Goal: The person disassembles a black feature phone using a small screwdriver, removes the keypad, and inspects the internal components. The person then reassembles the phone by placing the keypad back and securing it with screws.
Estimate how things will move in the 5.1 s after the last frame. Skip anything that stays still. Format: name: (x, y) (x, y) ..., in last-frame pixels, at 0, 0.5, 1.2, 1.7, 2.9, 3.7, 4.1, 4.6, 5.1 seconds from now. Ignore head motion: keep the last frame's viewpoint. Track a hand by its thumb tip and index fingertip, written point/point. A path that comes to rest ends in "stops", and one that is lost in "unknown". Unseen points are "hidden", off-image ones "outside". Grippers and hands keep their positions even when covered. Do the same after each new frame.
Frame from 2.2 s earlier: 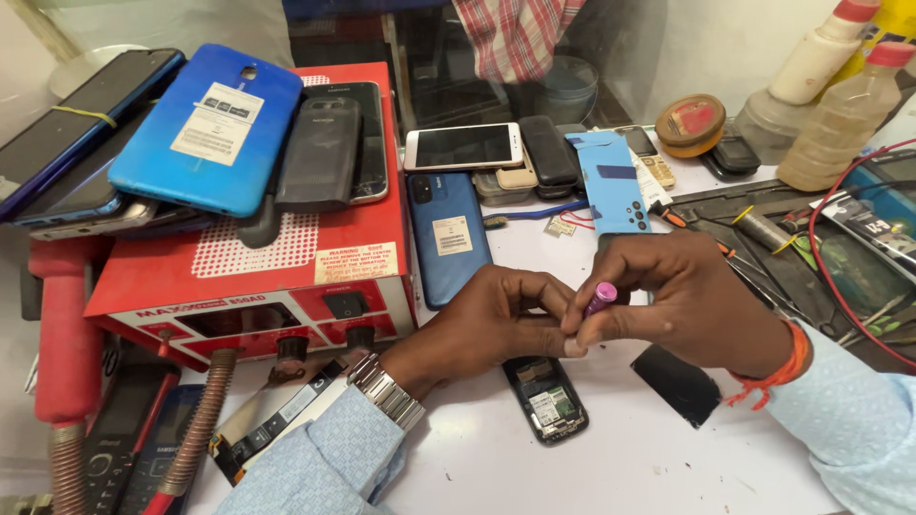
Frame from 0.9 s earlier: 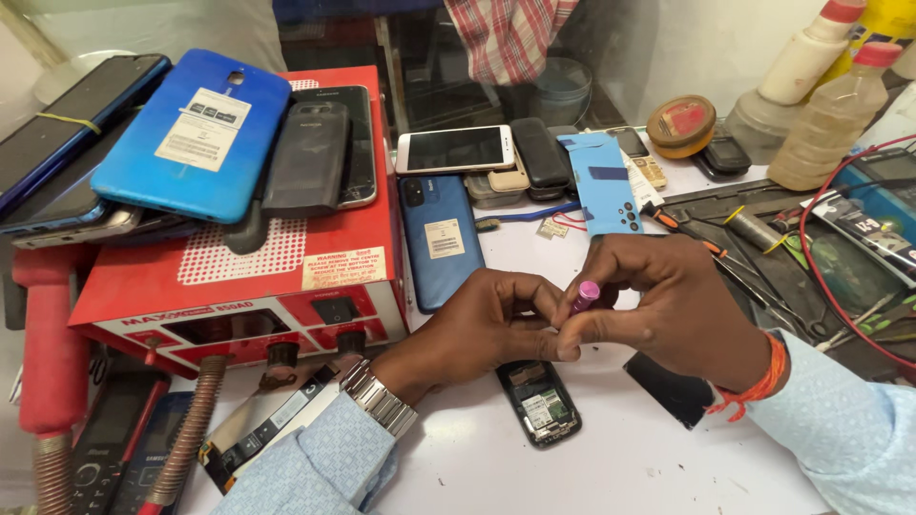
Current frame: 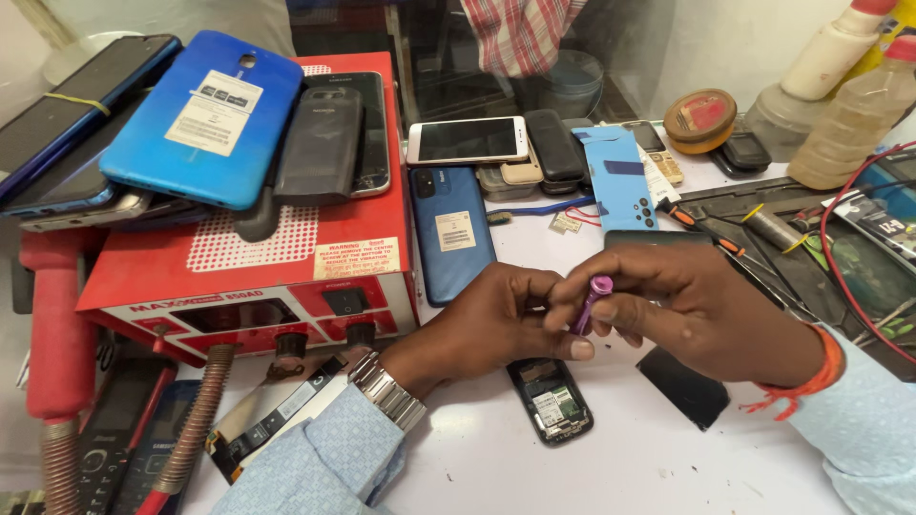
small purple screwdriver: (591, 303) (598, 294) (597, 297) (585, 294) (600, 300) (595, 304) (596, 296) (620, 307) (602, 304)
right hand: (590, 311)/(562, 294) (587, 325)/(574, 297) (595, 319)/(563, 301) (590, 328)/(571, 291) (561, 338)/(563, 318) (605, 323)/(578, 305) (581, 322)/(608, 310) (598, 340)/(580, 284) (600, 323)/(593, 306)

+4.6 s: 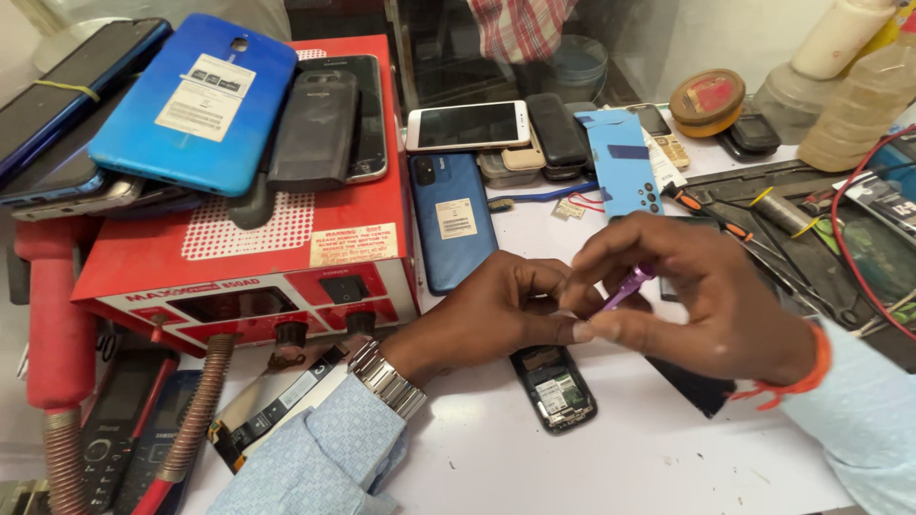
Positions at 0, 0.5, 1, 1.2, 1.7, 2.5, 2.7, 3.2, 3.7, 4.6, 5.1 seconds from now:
small purple screwdriver: (624, 292) (605, 290) (600, 277) (600, 286) (604, 268) (533, 215) (534, 216) (526, 209) (527, 211) (501, 203) (517, 206)
black feature phone with open back: (550, 375) (549, 375) (549, 375) (549, 376) (549, 373) (545, 365) (545, 365) (545, 365) (545, 365) (539, 365) (555, 352)
left hand: (582, 340)/(585, 327) (590, 347)/(585, 333) (588, 342)/(586, 333) (591, 342)/(566, 328) (591, 338)/(594, 327) (544, 236)/(557, 260) (548, 238)/(559, 265) (539, 230)/(554, 258) (540, 232)/(555, 260) (518, 216)/(539, 232) (533, 224)/(546, 250)
right hand: (601, 326)/(583, 270) (604, 309)/(596, 292) (577, 321)/(595, 283) (585, 321)/(568, 286) (585, 308)/(608, 287) (600, 315)/(596, 311) (598, 323)/(592, 310) (587, 325)/(587, 316) (585, 328)/(587, 312) (548, 350)/(544, 337) (582, 353)/(579, 343)

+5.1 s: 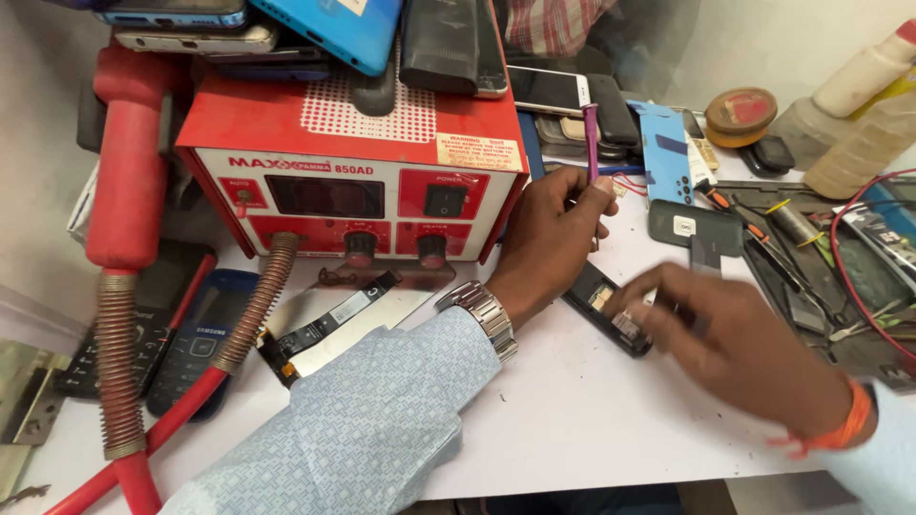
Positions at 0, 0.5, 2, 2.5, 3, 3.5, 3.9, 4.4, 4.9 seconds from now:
small purple screwdriver: (593, 164) (581, 151) (582, 143) (583, 141) (584, 141) (591, 154) stops
black feature phone with open back: (607, 308) (614, 300) (611, 318) (616, 322) (618, 326) (610, 318) stops
right hand: (632, 312)/(624, 305) (626, 236)/(625, 228) (617, 322)/(607, 308) (624, 321)/(613, 307) (626, 327)/(614, 308) (643, 319)/(613, 304) (629, 319)/(611, 302) (622, 323)/(605, 306) (626, 326)/(606, 308)

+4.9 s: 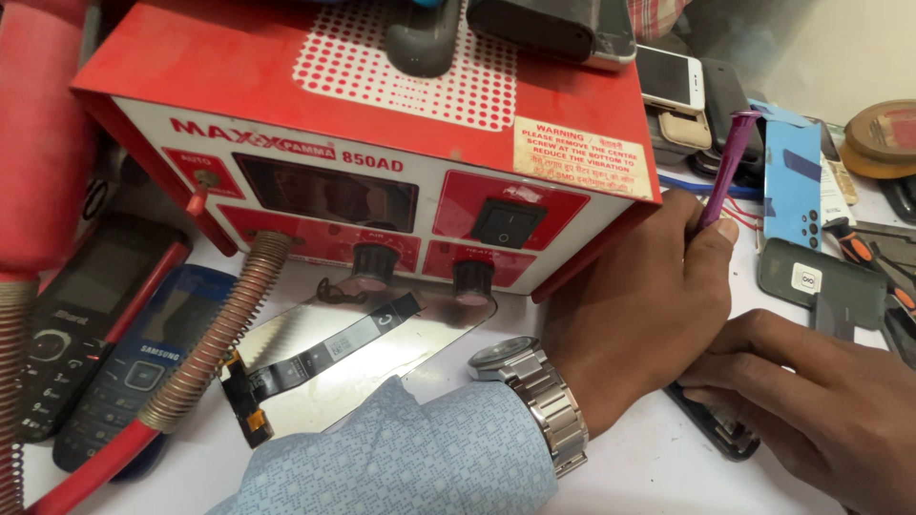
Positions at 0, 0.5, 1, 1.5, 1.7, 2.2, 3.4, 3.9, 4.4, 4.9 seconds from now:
small purple screwdriver: (726, 175) (727, 173) (726, 173) (853, 260) (844, 286) (816, 345) (807, 364) (794, 369) (794, 368) (800, 361)
black feature phone with open back: (707, 411) (705, 412) (707, 404) (757, 405) stops
left hand: (726, 227)/(705, 248) (731, 227)/(709, 257) (735, 221)/(712, 246) (833, 327)/(810, 309) (831, 347)/(796, 338) (795, 214)/(768, 309) (668, 261)/(716, 215) (654, 270)/(701, 225) stops
right hand: (711, 403)/(687, 374) (710, 398)/(697, 376) (736, 386)/(732, 360) (872, 290)/(854, 250) (873, 307)/(873, 245) (845, 336)/(822, 314) (808, 370)/(796, 341) (801, 371)/(790, 337) (800, 372)/(786, 337) (763, 367)/(817, 350)

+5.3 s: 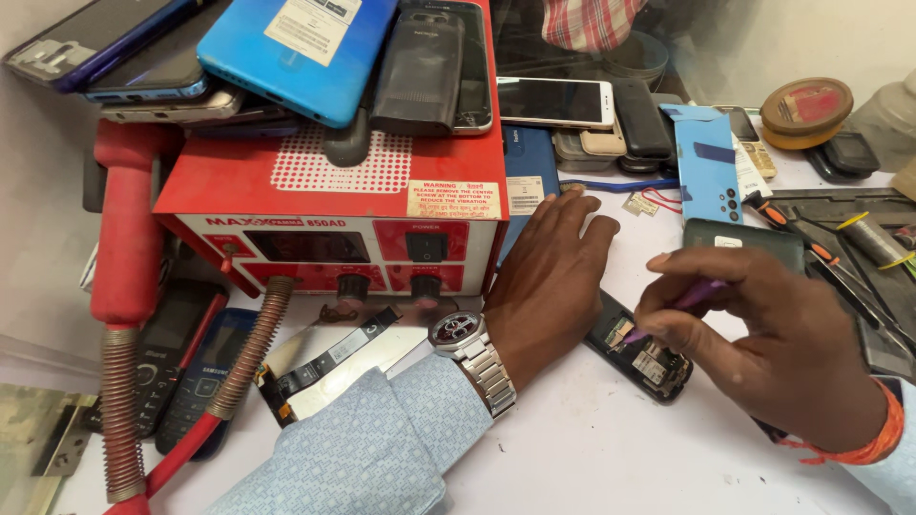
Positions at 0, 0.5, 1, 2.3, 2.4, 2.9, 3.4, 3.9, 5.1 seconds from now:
small purple screwdriver: (671, 310) (664, 329) (653, 318) (669, 302) (661, 305) (667, 306) (668, 317) (666, 305) (653, 327)
left hand: (583, 260)/(608, 220) (582, 262)/(607, 222) (582, 269)/(607, 224) (589, 262)/(607, 223) (588, 270)/(605, 225) (580, 266)/(605, 226) (587, 266)/(603, 229) (582, 262)/(606, 221) (592, 281)/(607, 228)
right hand: (651, 325)/(668, 260) (641, 351)/(650, 310) (643, 333)/(622, 285) (638, 339)/(646, 292) (642, 341)/(631, 326) (626, 344)/(635, 317) (648, 356)/(635, 335) (640, 344)/(636, 312) (625, 363)/(618, 338)

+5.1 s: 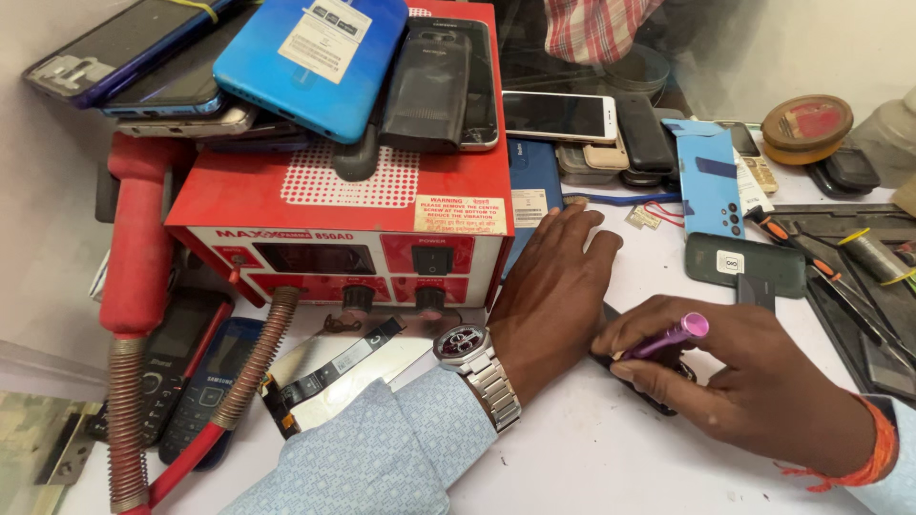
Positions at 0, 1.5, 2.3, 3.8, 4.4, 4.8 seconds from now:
small purple screwdriver: (655, 342) (669, 329) (669, 335) (670, 339) (720, 272) (726, 242)
left hand: (595, 295)/(610, 242) (591, 274)/(609, 240) (589, 276)/(611, 239) (583, 288)/(612, 239) (583, 276)/(617, 239) (586, 282)/(614, 261)
right hand: (628, 378)/(620, 352) (642, 365)/(639, 334) (637, 375)/(650, 347) (647, 372)/(631, 357) (668, 312)/(686, 294) (687, 280)/(696, 249)

